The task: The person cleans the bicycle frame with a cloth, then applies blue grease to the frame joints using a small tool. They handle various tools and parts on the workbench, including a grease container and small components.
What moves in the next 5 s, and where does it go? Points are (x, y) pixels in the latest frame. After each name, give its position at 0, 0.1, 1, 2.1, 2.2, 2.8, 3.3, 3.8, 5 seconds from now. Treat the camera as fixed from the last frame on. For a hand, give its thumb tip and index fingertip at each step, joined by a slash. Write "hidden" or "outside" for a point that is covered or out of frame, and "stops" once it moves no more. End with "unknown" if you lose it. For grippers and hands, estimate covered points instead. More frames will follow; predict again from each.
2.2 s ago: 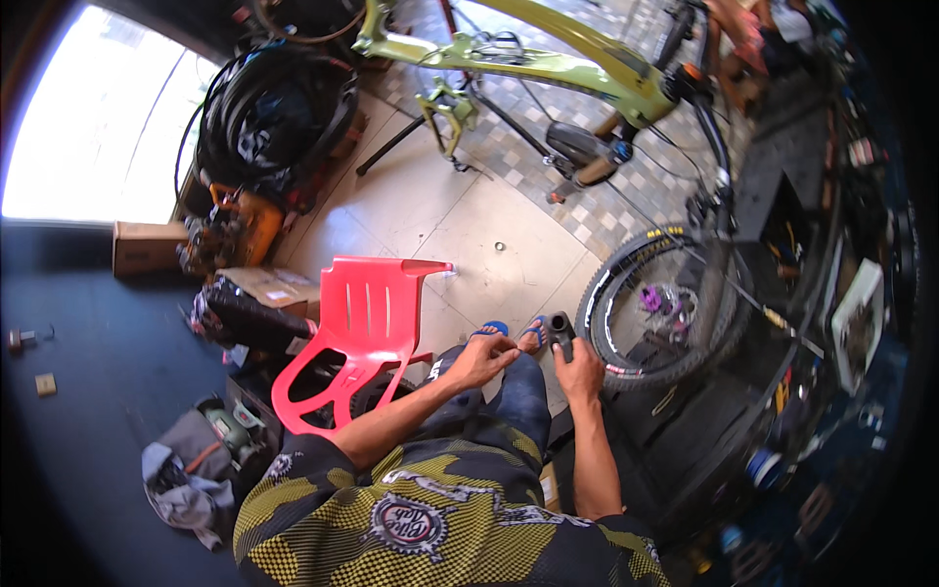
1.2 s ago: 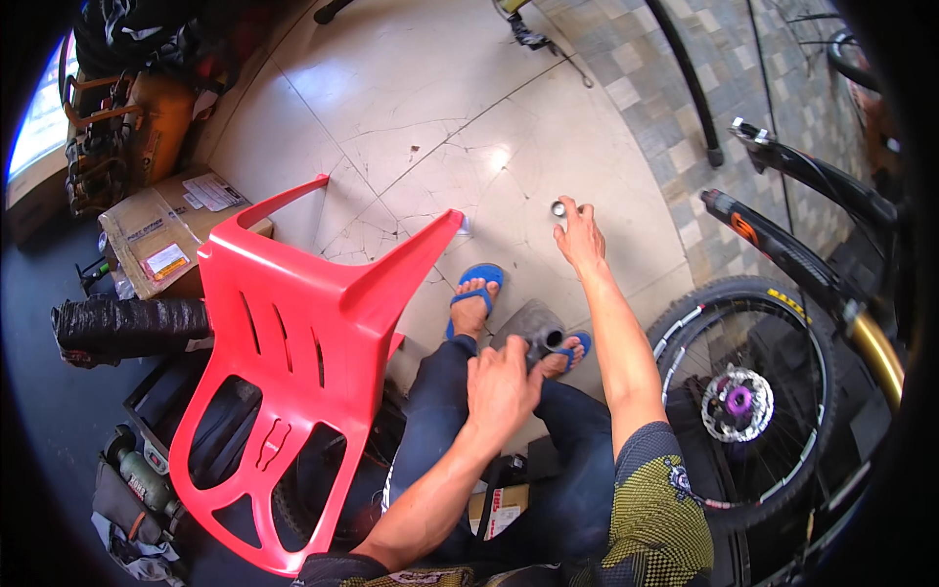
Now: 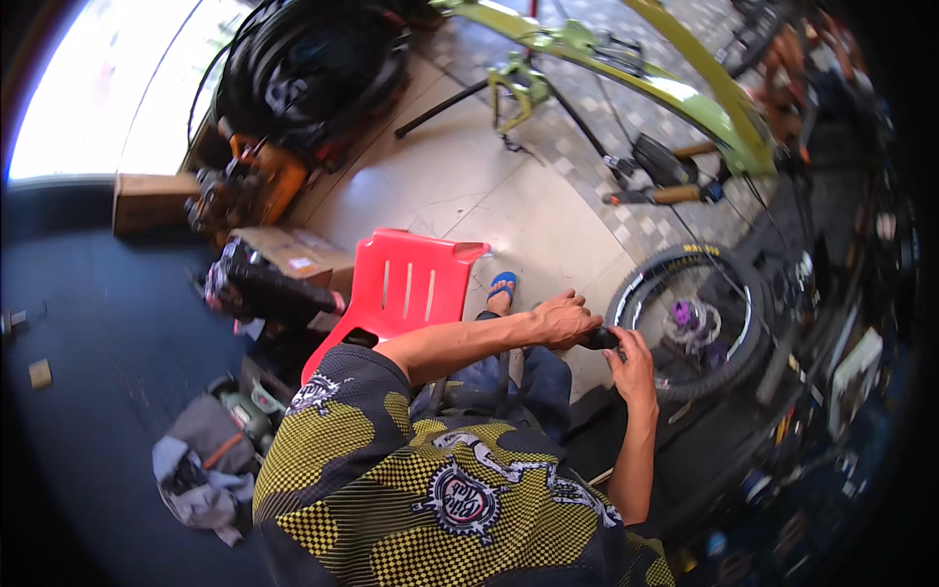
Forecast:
dark grey plastic oil bottle: (587, 336) (588, 354) (551, 494) (548, 506) (546, 509) (545, 560) outside outside outside
small round bottle cap: (610, 339) (608, 362) hidden hidden hidden hidden hidden hidden hidden
left hand: (576, 339)/(583, 325) (574, 353)/(587, 342) (546, 486)/(555, 486) (549, 496)/(555, 502) (547, 500)/(552, 507) (547, 555)/(553, 559) outside outside outside
right hand: (603, 353)/(609, 328) (601, 373)/(612, 353) (544, 494)/(549, 497) (536, 503)/(537, 514) (533, 504)/(534, 514) (535, 555)/(534, 564) outside outside outside

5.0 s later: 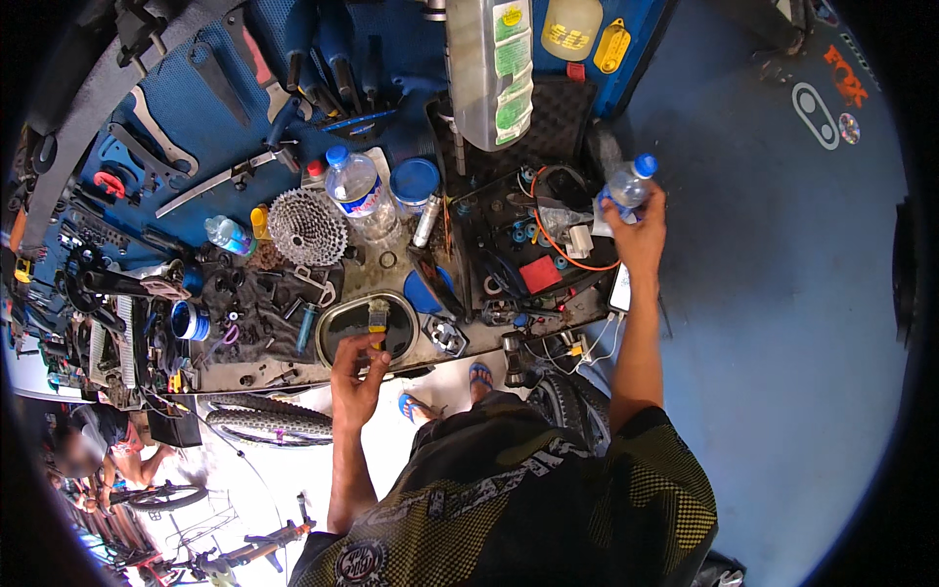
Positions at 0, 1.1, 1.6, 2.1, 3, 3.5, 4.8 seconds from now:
small water bottle with blue cap and label: (627, 188) (617, 226) stops
flat red square pad: (540, 274) (534, 277) (556, 205) (560, 183) stops
dark-handled pliers: (502, 274) (502, 274) (502, 274) (502, 274) (552, 206) (547, 260) (549, 257)
left hand: (386, 358)/(381, 340) (402, 357)/(396, 339) (396, 366)/(390, 349) (400, 369)/(393, 351) (401, 371)/(395, 354) (403, 373)/(396, 355) (417, 375)/(410, 355)
right hand: (603, 203)/(639, 181) (547, 301)/(536, 264) (561, 199)/(561, 189) (500, 245)/(515, 226) (551, 224)/(566, 199) (546, 275)/(552, 243) (543, 273)/(555, 248)

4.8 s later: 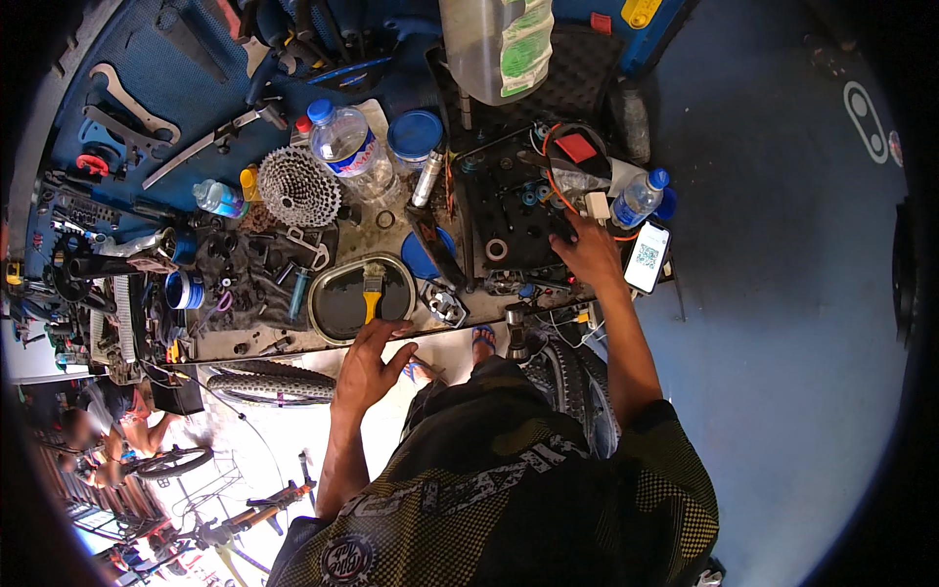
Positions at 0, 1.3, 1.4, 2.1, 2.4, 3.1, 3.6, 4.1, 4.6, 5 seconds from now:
dark-handled pliers: (562, 225) (594, 215) stops
left hand: (413, 348)/(406, 326) (488, 213)/(498, 200) (489, 215)/(501, 200) (488, 194)/(502, 187) (475, 188)/(485, 182) (491, 239)/(492, 228) (487, 206)/(482, 187) (490, 211)/(481, 185) (490, 200)/(482, 181) (522, 220)/(513, 213)
right hand: (554, 240)/(569, 213) (576, 221)/(589, 205) (576, 222)/(589, 205) (576, 223)/(588, 206) stops

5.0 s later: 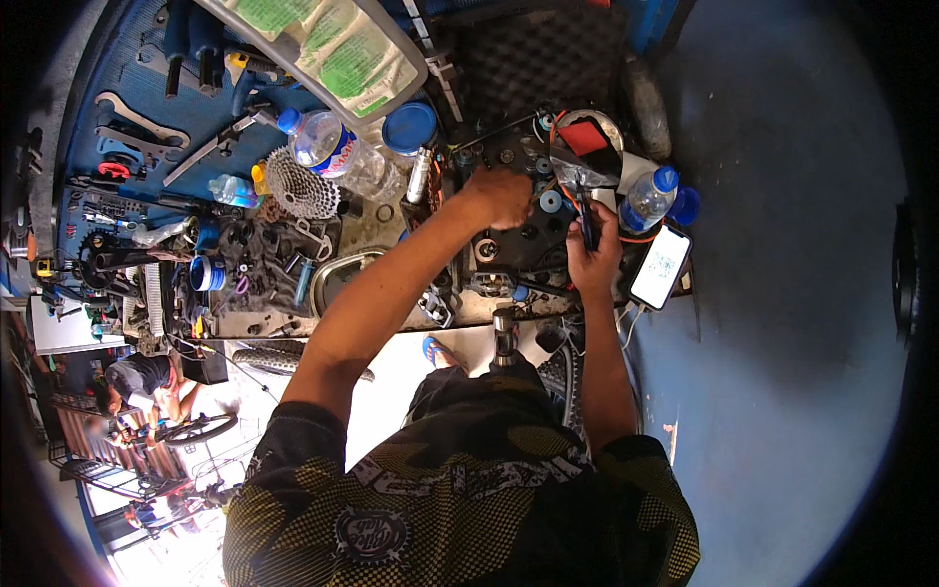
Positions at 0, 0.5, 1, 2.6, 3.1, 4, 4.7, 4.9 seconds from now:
dark-handled pliers: (587, 222) (584, 223) (580, 222) (574, 224) (575, 219) (564, 253) (485, 319) (532, 330)
thin dark metal pin: hidden hidden hidden hidden (510, 189) (451, 257) (459, 310) hidden
left hand: (522, 218)/(515, 209) (480, 185)/(496, 178) (470, 196)/(478, 177) (499, 222)/(488, 191) (491, 197)/(488, 193) (459, 266)/(462, 252) (452, 293)/(450, 319) (457, 251)/(455, 245)
right hand: (571, 225)/(588, 204) (571, 224)/(587, 203) (567, 227)/(584, 205) (564, 234)/(582, 208) (564, 232)/(580, 204) (535, 265)/(536, 252) (482, 332)/(484, 307) (518, 339)/(524, 318)

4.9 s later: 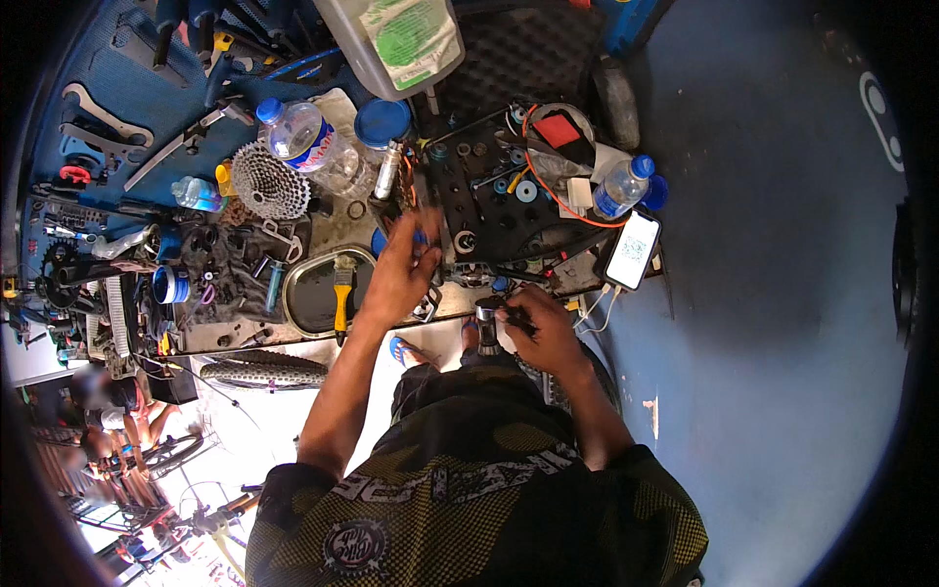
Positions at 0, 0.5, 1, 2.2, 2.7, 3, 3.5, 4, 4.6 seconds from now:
flat red square pad: (556, 129) (555, 129) hidden (495, 172) stops
dark-handled pliers: (516, 317) (559, 338) (564, 335) (551, 332) (547, 330) (549, 325) (539, 315) (515, 297) (485, 324)
clear plastic bag of parts: (555, 164) (550, 133) (544, 105) (492, 119) (497, 120) (483, 109) (481, 174) hidden hidden
left hand: (440, 243)/(437, 237) (551, 173)/(558, 153) (530, 93)/(522, 85) (474, 106)/(479, 111) (475, 117)/(470, 110) (447, 88)/(483, 92) (479, 229)/(461, 164) unknown
right hand: (503, 328)/(508, 306) (544, 340)/(552, 330) (549, 334)/(558, 325) (539, 336)/(546, 323) (533, 334)/(541, 318) (534, 330)/(543, 317) (523, 321)/(531, 306) (501, 309)/(513, 289) (473, 333)/(484, 311)

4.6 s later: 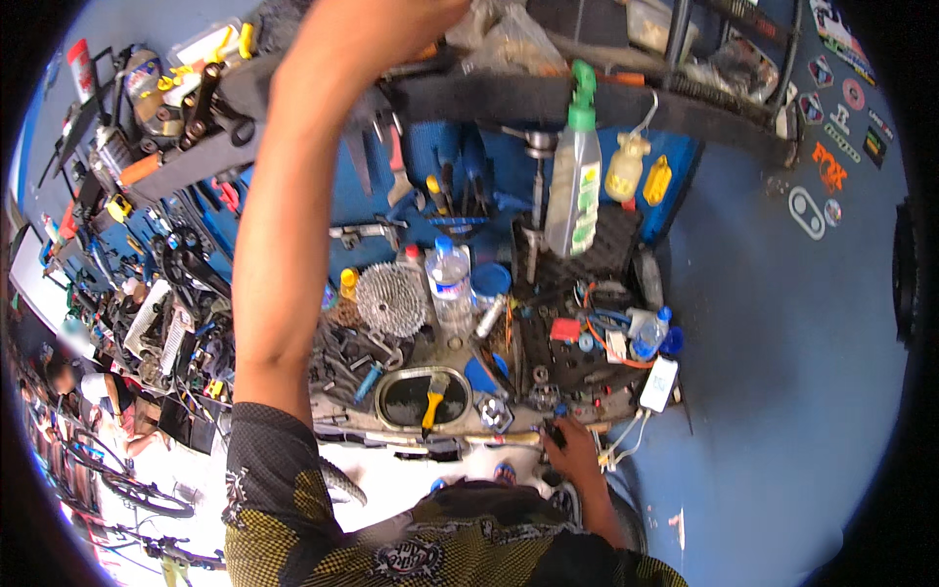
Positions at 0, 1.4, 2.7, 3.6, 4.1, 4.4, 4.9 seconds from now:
dark-handled pliers: (553, 433) hidden (285, 488) (202, 436) (193, 423) hidden hidden
thin dark metal pin: hidden hidden (278, 541) (252, 548) (240, 530) (243, 533) (234, 532)
left hand: outside (520, 440)/(529, 434) (277, 543)/(285, 539) (251, 548)/(260, 546) (233, 527)/(252, 528) (231, 526)/(252, 531) (229, 530)/(245, 535)
right hand: (543, 439)/(553, 424) (597, 326)/(600, 309) (278, 472)/(280, 478) (207, 446)/(209, 427) (201, 451)/(205, 431) (246, 478)/(244, 466) (237, 453)/(235, 449)

